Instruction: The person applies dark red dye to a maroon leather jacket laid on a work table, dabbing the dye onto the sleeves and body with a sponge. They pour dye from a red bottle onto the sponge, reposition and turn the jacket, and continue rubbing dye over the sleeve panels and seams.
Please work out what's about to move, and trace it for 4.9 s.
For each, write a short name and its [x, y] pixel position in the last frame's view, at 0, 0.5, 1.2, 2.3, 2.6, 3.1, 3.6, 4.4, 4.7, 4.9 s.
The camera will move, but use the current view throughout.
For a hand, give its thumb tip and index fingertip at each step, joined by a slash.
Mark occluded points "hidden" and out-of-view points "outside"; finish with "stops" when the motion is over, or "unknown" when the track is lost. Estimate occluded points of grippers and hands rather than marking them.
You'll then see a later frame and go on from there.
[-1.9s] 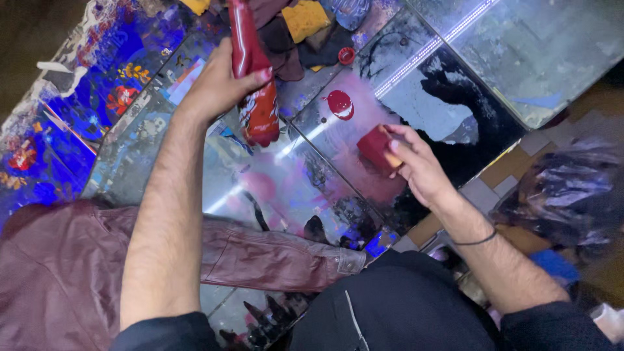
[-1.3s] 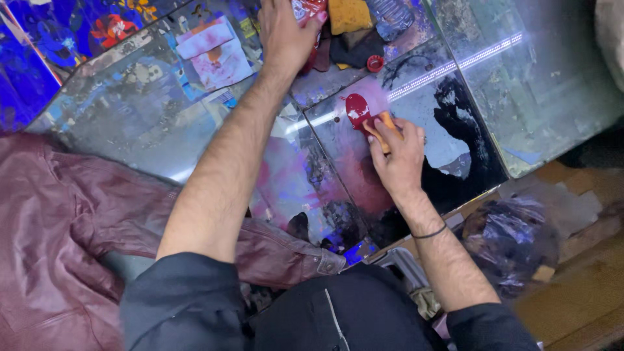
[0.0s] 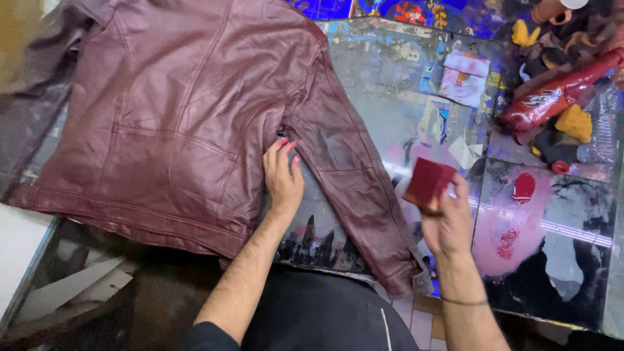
orange sponge stained dark red: [429, 184] [381, 106] [339, 113] [317, 139] [344, 121] [329, 118] [310, 112] [319, 109] [317, 92] [313, 99]
left hand: [298, 157]/[294, 143] [327, 159]/[300, 123] [338, 169]/[303, 127] [333, 174]/[297, 134] [332, 173]/[297, 134] [327, 160]/[296, 122] [325, 166]/[286, 121] [325, 168]/[287, 124] stops
right hand: [446, 189]/[450, 171] [397, 101]/[390, 87] [342, 129]/[332, 121] [333, 144]/[321, 138] [350, 132]/[341, 126] [341, 126]/[338, 116] [319, 119]/[313, 113] [341, 115]/[326, 111] [326, 110]/[310, 104] unknown

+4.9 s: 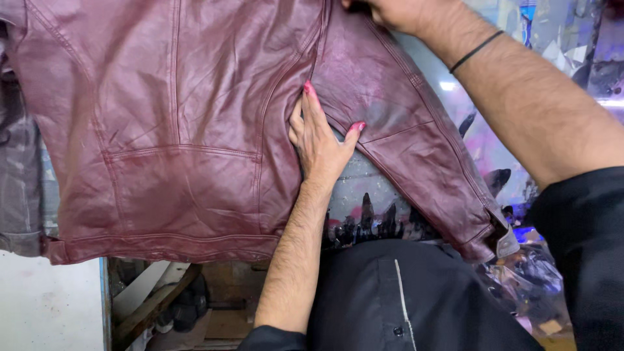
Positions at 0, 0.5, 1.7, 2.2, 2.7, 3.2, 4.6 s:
orange sponge stained dark red: [333, 37] [326, 58] [360, 9] [381, 12] [386, 10] [385, 42] [325, 75]
left hand: [361, 127]/[305, 83] [364, 127]/[310, 85] [366, 127]/[316, 85] [365, 126]/[316, 82] [369, 124]/[319, 81] [349, 117]/[304, 82] [332, 118]/[290, 83]

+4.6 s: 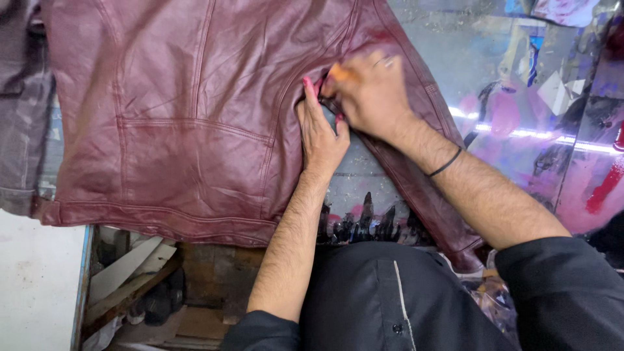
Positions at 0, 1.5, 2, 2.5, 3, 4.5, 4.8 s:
orange sponge stained dark red: [337, 77] [339, 73] [349, 94] [344, 66] [394, 137] [426, 99] [402, 129]
maroon leather jacket: [200, 86] [197, 80] [181, 61] [199, 71] [197, 78] [204, 97] [204, 97]
left hand: [338, 119]/[304, 78] [305, 88]/[329, 35] [306, 87]/[323, 33] [308, 99]/[312, 33] [313, 106]/[314, 42] [380, 154]/[336, 110] [384, 162]/[348, 123]
right hand: [350, 94]/[335, 84] [347, 101]/[338, 85] [351, 107]/[340, 85] [349, 93]/[343, 80] [400, 147]/[393, 129] [437, 121]/[424, 107] [426, 139]/[415, 126]

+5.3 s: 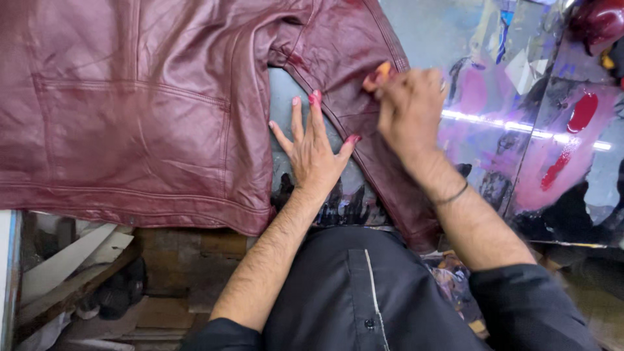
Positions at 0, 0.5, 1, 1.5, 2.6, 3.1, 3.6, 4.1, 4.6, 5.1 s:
orange sponge stained dark red: [379, 77] [363, 76] [389, 54] [546, 193] [540, 157] [376, 88] [389, 105] [375, 88] [379, 59] [395, 59]
left hand: [354, 141]/[311, 95] [353, 141]/[314, 94] [353, 139]/[313, 92] [335, 136]/[295, 97] [333, 125]/[310, 94] [347, 126]/[317, 75] [353, 131]/[321, 80] [352, 134]/[323, 83] stops
right hand: [381, 101]/[369, 96] [363, 101]/[353, 91] [392, 76]/[386, 67] [545, 194]/[550, 192] [532, 164]/[537, 152] [386, 94]/[385, 86] [397, 109]/[393, 102] [384, 98]/[382, 91] [392, 76]/[385, 65] [406, 79]/[393, 70]

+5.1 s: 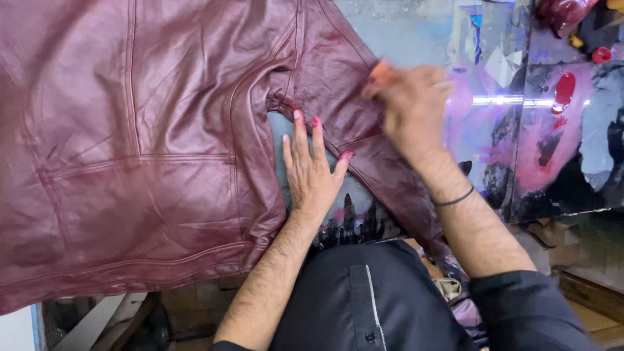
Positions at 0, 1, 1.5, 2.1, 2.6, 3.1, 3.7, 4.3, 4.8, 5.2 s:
orange sponge stained dark red: [378, 78] [362, 76] [359, 63] [335, 103] [320, 106] [326, 136] [345, 120] [314, 99] [308, 91] [365, 120]
left hand: [351, 157]/[314, 118] [347, 158]/[313, 119] [348, 158]/[313, 120] [347, 158]/[310, 120] [347, 158]/[308, 122] [345, 158]/[307, 121] [344, 159]/[304, 122] [322, 144]/[267, 107] [330, 146]/[271, 103] [334, 149]/[275, 105]
right hand: [392, 95]/[378, 88] [364, 101]/[353, 95] [361, 87]/[352, 93] [355, 114]/[347, 115] [347, 111]/[331, 110] [345, 140]/[336, 138] [353, 134]/[341, 131] [327, 115]/[317, 109] [324, 109]/[311, 102] [374, 136]/[366, 130]

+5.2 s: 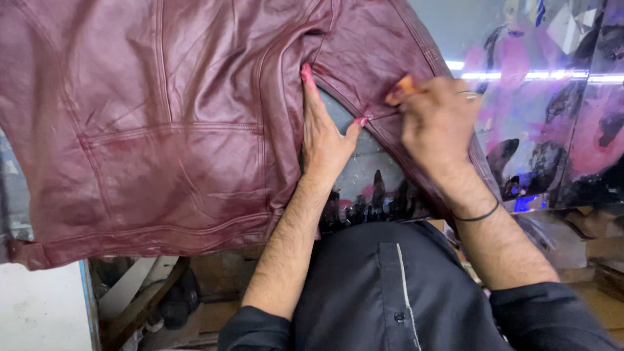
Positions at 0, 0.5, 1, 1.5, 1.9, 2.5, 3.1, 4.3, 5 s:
orange sponge stained dark red: [401, 91] [361, 64] [338, 42] outside outside outside outside [345, 53] [457, 70]
maroon leather jacket: [173, 86] [173, 86] [173, 86] [173, 86] [173, 86] [173, 78] [174, 79] [173, 76] [174, 72]
left hand: [364, 123]/[304, 73] [368, 125]/[301, 72] [369, 126]/[302, 72] [361, 116]/[308, 75] outside outside outside outside [390, 119]/[356, 64]
right hand: [410, 108]/[401, 101] [384, 74]/[374, 64] [364, 55]/[346, 47] [424, 33]/[425, 17] [408, 18]/outside outside outside [344, 91]/[338, 66] [440, 101]/[447, 81]

